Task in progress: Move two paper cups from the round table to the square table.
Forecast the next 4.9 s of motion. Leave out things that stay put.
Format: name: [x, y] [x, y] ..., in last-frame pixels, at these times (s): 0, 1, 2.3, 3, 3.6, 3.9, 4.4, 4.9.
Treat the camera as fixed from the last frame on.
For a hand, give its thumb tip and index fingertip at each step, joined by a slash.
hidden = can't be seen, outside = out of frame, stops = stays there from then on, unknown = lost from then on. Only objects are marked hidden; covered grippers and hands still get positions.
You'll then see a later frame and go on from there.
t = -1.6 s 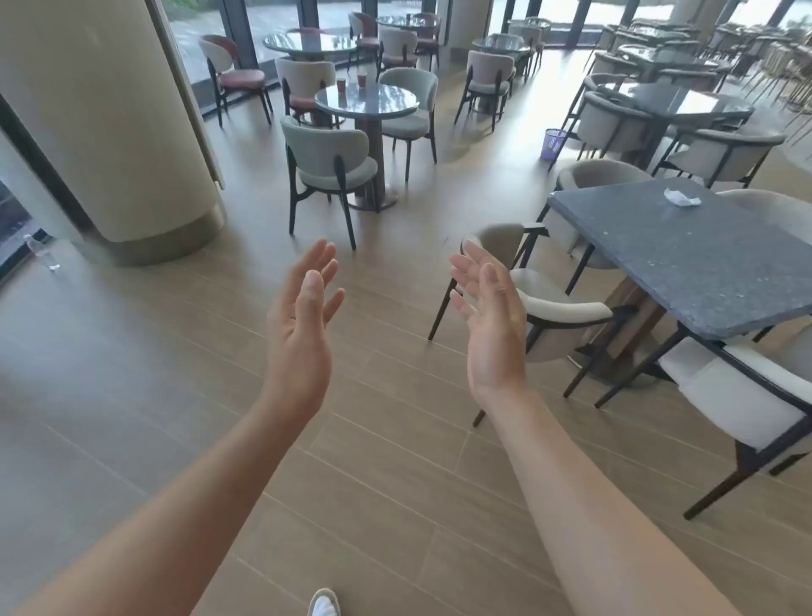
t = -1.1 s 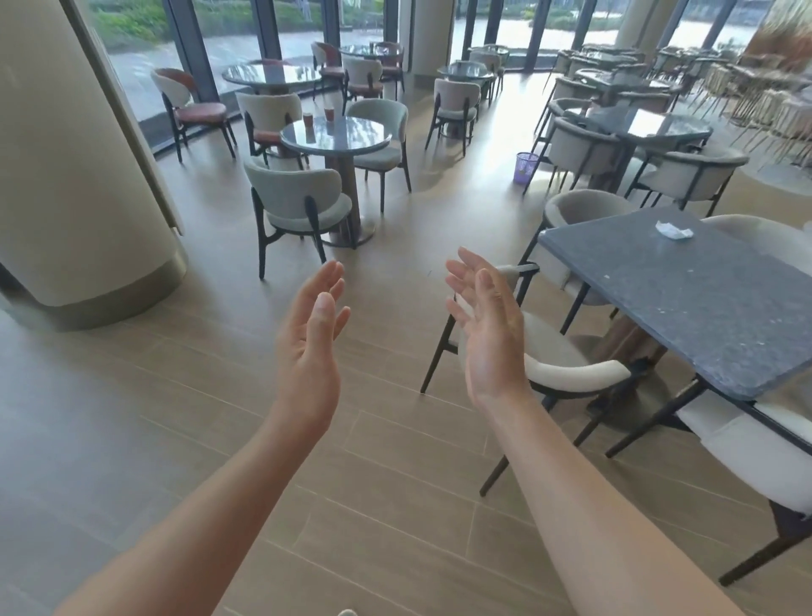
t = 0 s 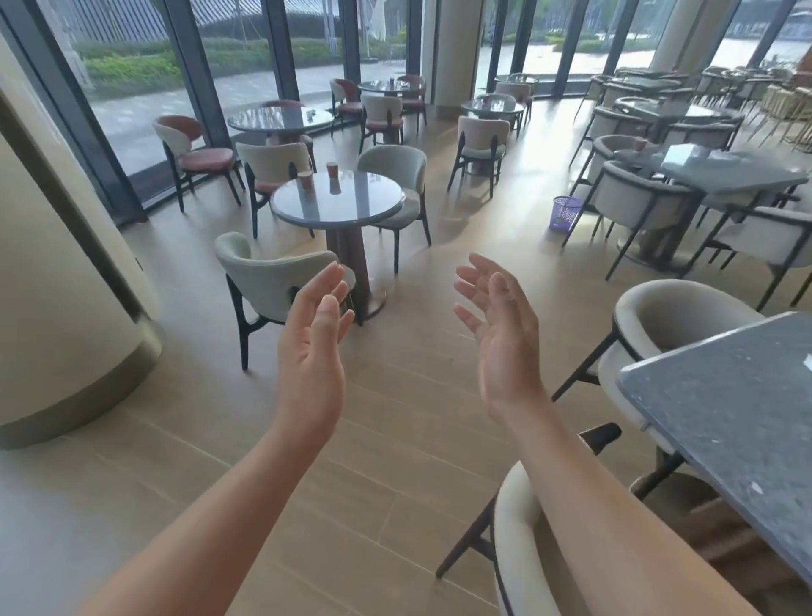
red paper cup: [306, 180] [306, 180] [306, 180] [306, 180] [306, 181] [304, 172] [316, 136] [320, 131]
left hand: [324, 297]/[339, 266] [343, 142]/[348, 135] [336, 112]/[325, 108] [319, 151]/[303, 150] [316, 182]/[298, 185] [312, 173]/[301, 175] [324, 136]/[312, 135] [328, 127]/[314, 133]
right hand: [493, 276]/[470, 257] [399, 128]/[393, 128] [358, 99]/[354, 103] [336, 114]/[331, 117] [340, 125]/[336, 126] [343, 129]/[338, 131] [349, 121]/[345, 124] [341, 136]/[343, 137]

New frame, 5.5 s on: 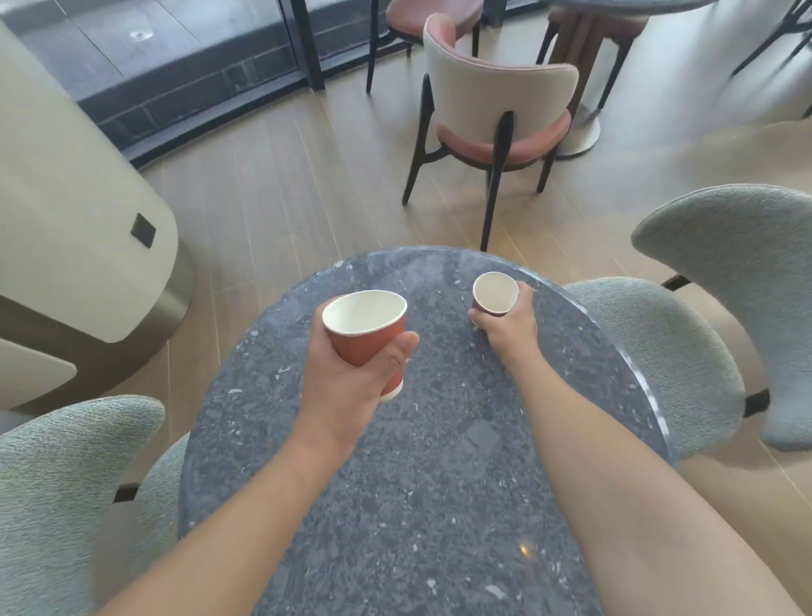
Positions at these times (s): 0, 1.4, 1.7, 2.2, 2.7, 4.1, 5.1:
red paper cup: [368, 337] hidden hidden hidden hidden hidden outside
red paper cup: [494, 297] hidden hidden hidden hidden hidden outside

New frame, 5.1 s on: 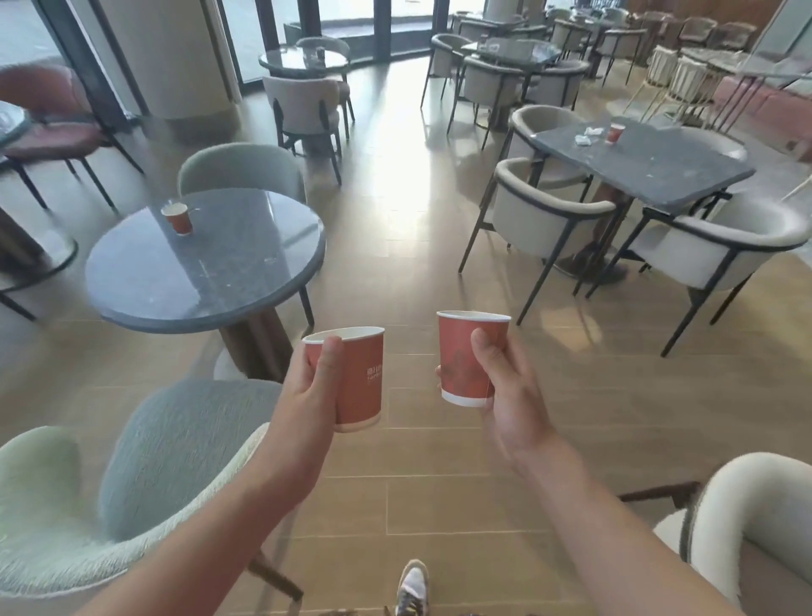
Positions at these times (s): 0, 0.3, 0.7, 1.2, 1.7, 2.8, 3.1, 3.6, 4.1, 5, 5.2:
red paper cup: [351, 377] [381, 242] [377, 151] [392, 97] [403, 61] [398, 28] [399, 21] [393, 11] [398, 4] outside outside
red paper cup: [469, 358] [462, 236] [432, 141] [432, 97] [434, 64] [419, 28] [421, 23] [412, 10] [416, 6] outside outside
left hand: [331, 336]/[354, 334] [369, 208]/[380, 225] [370, 124]/[376, 145] [388, 76]/[390, 95] [399, 44]/[400, 61] [396, 16]/[397, 28] [396, 9]/[398, 20] [391, 1]/[392, 12] outside/[397, 6] outside outside
right hand: [470, 333]/[461, 326] [458, 210]/[453, 223] [428, 122]/[428, 135] [431, 85]/[430, 91] [434, 54]/[432, 60] [419, 21]/[417, 27] [420, 15]/[419, 23] [411, 4]/[411, 10] [415, 0]/[414, 5] outside outside/[406, 1]

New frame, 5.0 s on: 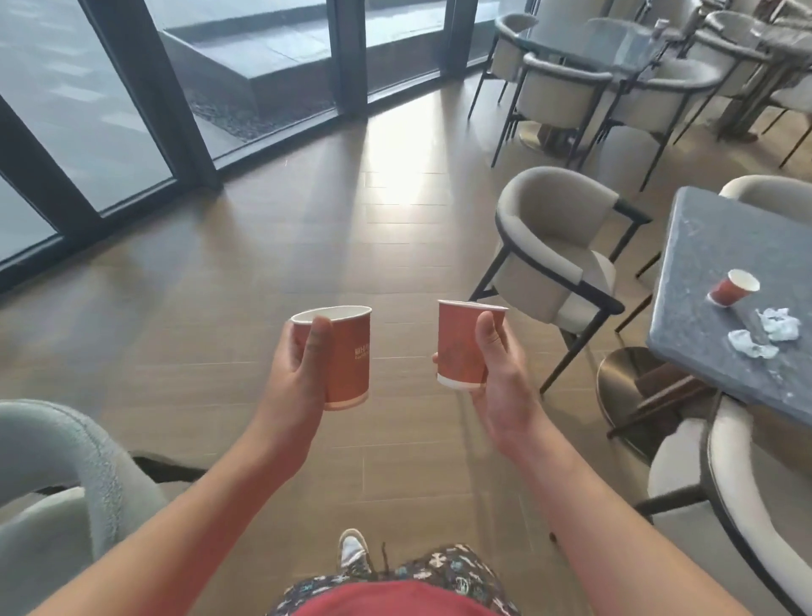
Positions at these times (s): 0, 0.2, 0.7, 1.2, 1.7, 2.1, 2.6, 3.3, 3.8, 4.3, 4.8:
red paper cup: [340, 356] [346, 256] [405, 113] [427, 54] [429, 12] outside outside outside outside outside [535, 23]
red paper cup: [466, 344] [442, 256] [458, 114] [466, 58] [459, 26] [477, 9] outside outside outside outside [547, 1]
left hand: [328, 320]/[339, 318] [337, 213]/[344, 237] [404, 78]/[399, 109] [428, 25]/[427, 54] outside/[430, 14] outside outside outside outside outside [536, 22]/[535, 22]
right hand: [474, 310]/[455, 316] [453, 215]/[435, 246] [465, 81]/[453, 117] [471, 30]/[464, 63] [465, 11]/[459, 26] outside/[477, 9] outside outside outside outside outside/[553, 5]

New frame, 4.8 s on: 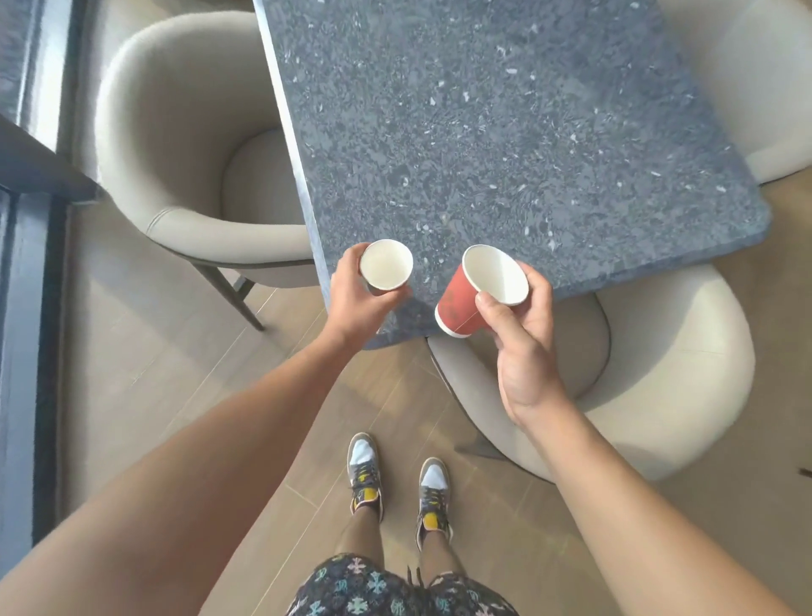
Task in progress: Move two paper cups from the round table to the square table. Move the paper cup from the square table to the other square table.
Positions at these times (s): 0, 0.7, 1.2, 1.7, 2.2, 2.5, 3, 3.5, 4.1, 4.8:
red paper cup: [480, 291] [472, 293] [405, 231] [386, 252] [384, 251] [384, 251] [384, 251] hidden hidden hidden
left hand: [410, 289]/[376, 253] [389, 321]/[338, 267] [363, 373]/[310, 324] [351, 361]/[295, 315] [350, 303]/[299, 255] [367, 292]/[347, 239] outside outside unknown
right hand: [477, 296]/[502, 270] [458, 320]/[493, 284] [386, 258]/[426, 207] [370, 273]/[405, 229] [403, 238]/[432, 205] [529, 264]/[521, 233] outside unknown

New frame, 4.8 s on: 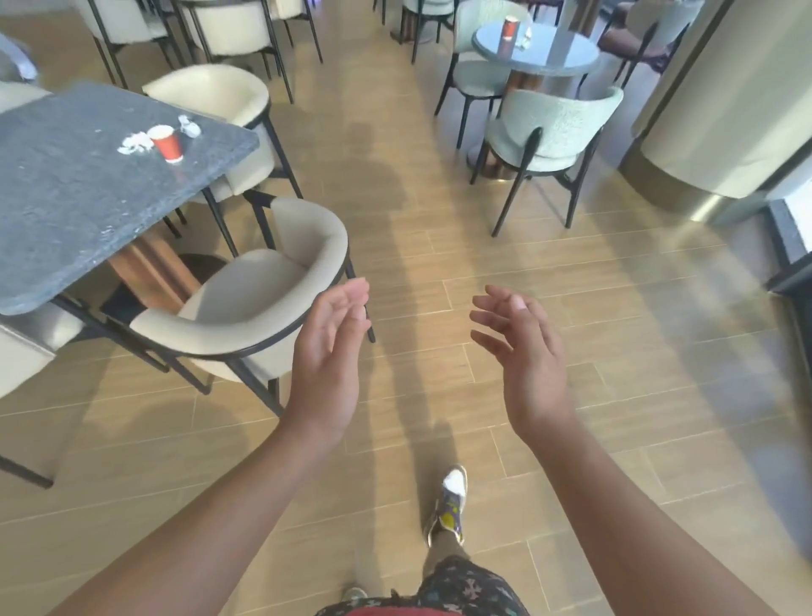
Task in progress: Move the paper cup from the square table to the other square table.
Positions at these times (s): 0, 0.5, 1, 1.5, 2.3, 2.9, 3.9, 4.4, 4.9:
red paper cup: [166, 144] [166, 144] [166, 144] [166, 144] [166, 144] [166, 144] [157, 143] [184, 87] [213, 68]
left hand: [357, 304]/[368, 285] [441, 132]/[440, 132] [402, 63]/[403, 62] [329, 37]/[329, 40] [265, 47]/[252, 55] [200, 70]/[178, 66] [169, 134]/[142, 145] [194, 79]/[169, 86] [221, 62]/[200, 63]
right hand: [513, 301]/[484, 293] [535, 134]/[514, 139] [469, 61]/[455, 69] [374, 23]/[365, 29] [274, 9]/[265, 23] [200, 29]/[193, 40] [208, 33]/[203, 46] [193, 26]/[185, 39] [199, 29]/[189, 43]

